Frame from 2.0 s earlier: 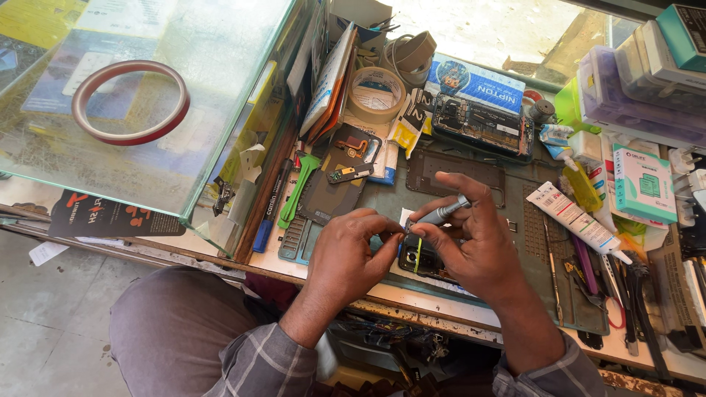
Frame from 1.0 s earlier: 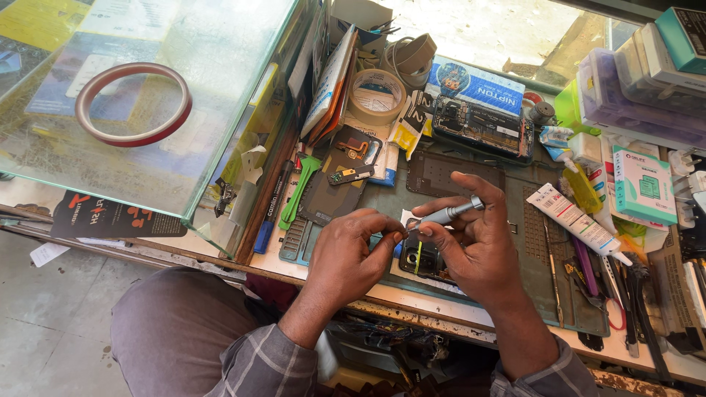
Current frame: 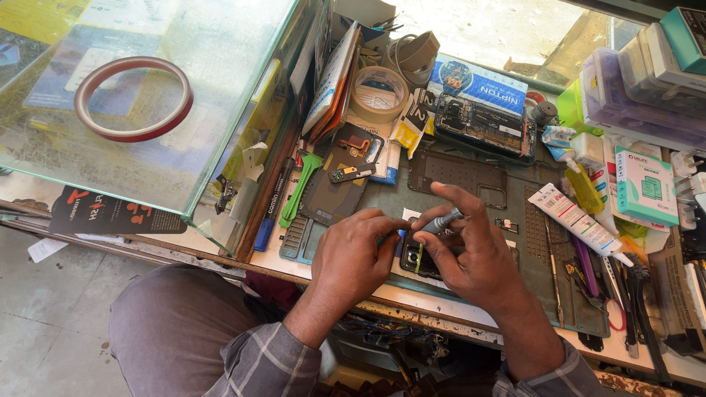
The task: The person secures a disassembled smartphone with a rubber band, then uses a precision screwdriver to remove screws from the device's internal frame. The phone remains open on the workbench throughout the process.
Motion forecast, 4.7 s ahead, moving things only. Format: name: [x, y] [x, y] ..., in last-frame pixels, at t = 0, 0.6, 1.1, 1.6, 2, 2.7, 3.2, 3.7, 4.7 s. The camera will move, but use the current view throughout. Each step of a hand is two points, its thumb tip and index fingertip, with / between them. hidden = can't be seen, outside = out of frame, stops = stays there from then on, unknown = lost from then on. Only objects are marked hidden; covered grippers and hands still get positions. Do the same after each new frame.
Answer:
grey precision screwdriver: [438, 224] [431, 227] [428, 230] [428, 227] [426, 230] [434, 225] [445, 225] [472, 224] [468, 235]
left hand: [395, 235]/[406, 226] [397, 237]/[403, 225] [400, 240]/[406, 227] [400, 241]/[402, 229] [397, 241]/[399, 229] [399, 244]/[404, 228] [399, 243]/[403, 229] [398, 241]/[405, 227] [419, 251]/[409, 233]
right hand: [418, 242]/[436, 187] [418, 239]/[421, 188] [410, 244]/[418, 197] [416, 250]/[422, 194] [420, 244]/[419, 195] [412, 241]/[427, 190] [426, 237]/[449, 187] [452, 234]/[481, 185] [448, 243]/[492, 199]

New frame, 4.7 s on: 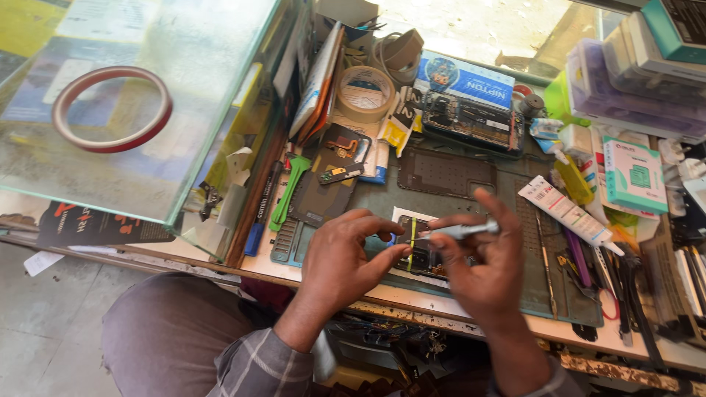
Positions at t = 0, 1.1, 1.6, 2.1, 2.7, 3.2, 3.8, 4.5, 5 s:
grey precision screwdriver: [456, 230] [461, 241] [456, 239] [457, 238] [453, 238] [453, 232] [477, 221] [453, 226] [440, 226]
left hand: [408, 248]/[398, 231] [409, 250]/[398, 244] [402, 241]/[398, 240] [386, 223]/[392, 238] [388, 227]/[388, 248] [395, 235]/[386, 258] [408, 255]/[405, 223] [412, 277]/[400, 223] [411, 276]/[399, 225]
right hand: [437, 239]/[478, 194] [441, 251]/[487, 208] [438, 251]/[483, 207] [434, 248]/[487, 212] [435, 249]/[483, 210] [431, 243]/[482, 195] [455, 232]/[496, 184] [435, 241]/[458, 193] [425, 247]/[435, 194]

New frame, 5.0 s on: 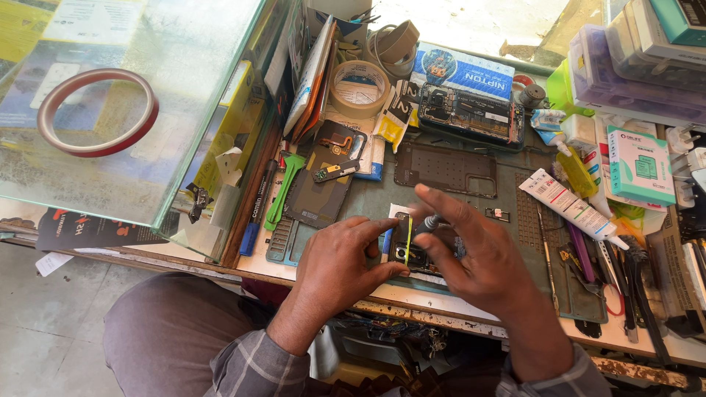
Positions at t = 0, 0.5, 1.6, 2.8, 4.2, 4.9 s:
grey precision screwdriver: [429, 223] [429, 221] [455, 218] [536, 179] [534, 191] [546, 184]
right hand: [416, 244]/[423, 190] [415, 240]/[421, 188] [431, 225]/[462, 180] [512, 185]/[526, 173] [516, 192]/[517, 183] [534, 186]/[537, 167]

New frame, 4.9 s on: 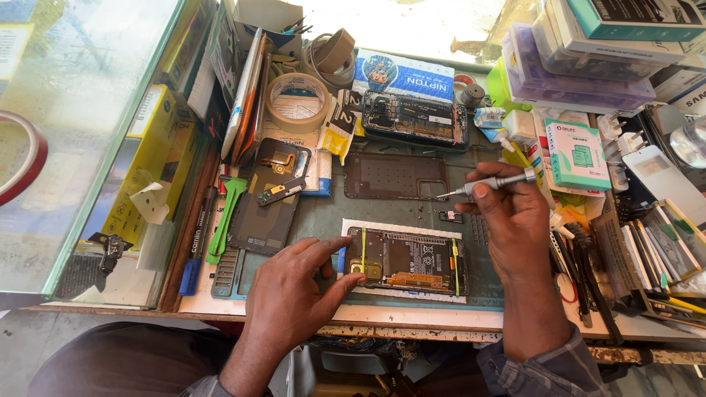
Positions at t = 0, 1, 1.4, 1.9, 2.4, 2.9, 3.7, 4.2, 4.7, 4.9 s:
grey precision screwdriver: [490, 184] [397, 230] [393, 232] [385, 231] [398, 222] [392, 231] [376, 236] [381, 240] [385, 229] [385, 230]
left hand: [359, 278]/[346, 242] [349, 262]/[342, 246] [344, 258]/[343, 249] [347, 262]/[345, 255] [350, 268]/[349, 241] stops
right hand: [479, 188]/[480, 168] [394, 243]/[408, 203] [392, 246]/[404, 205] [373, 249]/[385, 200] [386, 239]/[397, 187] [378, 249]/[380, 198] [368, 255]/[355, 206] [370, 253]/[362, 203] [379, 246]/[355, 196] [375, 251]/[350, 201]

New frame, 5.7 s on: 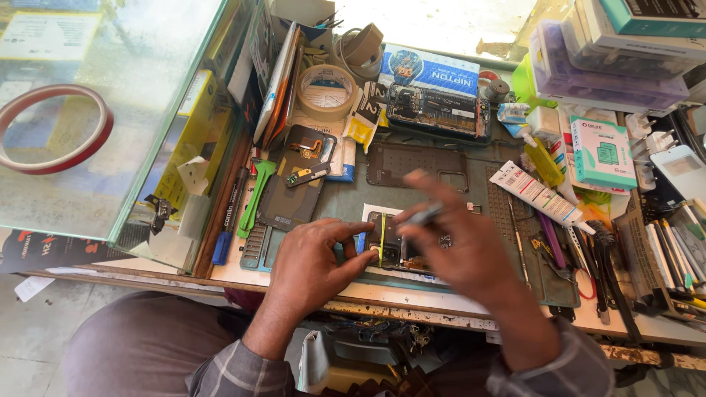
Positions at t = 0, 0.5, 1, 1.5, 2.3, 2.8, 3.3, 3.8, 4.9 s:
grey precision screwdriver: [420, 217] [497, 169] [474, 174] [484, 171] [425, 186] [407, 194] [403, 202] [402, 196] [380, 201]
left hand: [372, 253]/[372, 228] [373, 254]/[375, 228] [375, 249]/[376, 224] [372, 248]/[374, 223] [373, 244]/[373, 223] [367, 235]/[365, 229] [363, 237]/[366, 229] stops
right hand: [406, 228]/[414, 172] [478, 180]/[505, 128] [459, 190]/[476, 144] [469, 181]/[492, 140] [419, 201]/[437, 151] [399, 212]/[414, 159] [393, 223]/[407, 174] [390, 217]/[398, 167] [378, 218]/[369, 172]

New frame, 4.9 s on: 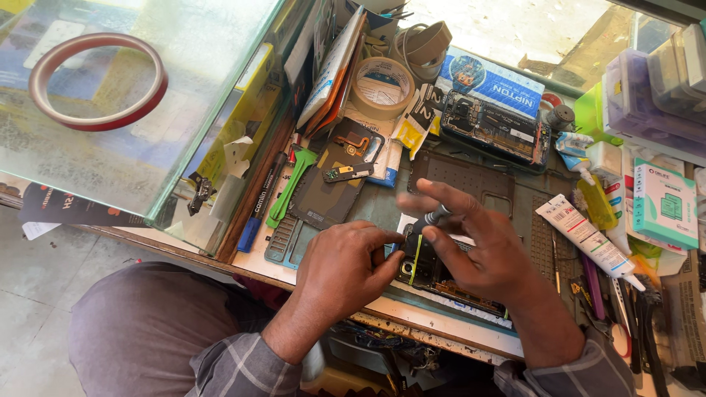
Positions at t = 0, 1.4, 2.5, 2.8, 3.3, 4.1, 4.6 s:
grey precision screwdriver: [430, 218] [430, 218] [528, 189] [519, 190] [524, 184] [517, 182] [527, 184]
left hand: [399, 256]/[397, 243] [400, 257]/[399, 243] [400, 258]/[408, 239] [399, 258]/[408, 240] [401, 257]/[408, 241] [425, 308]/[410, 301] [453, 231]/[449, 211]
right hand: [423, 236]/[426, 186] [422, 238]/[430, 184] [511, 195]/[542, 148] [503, 196]/[532, 149] [503, 190]/[539, 144] [497, 191]/[536, 144] [509, 185]/[554, 145]

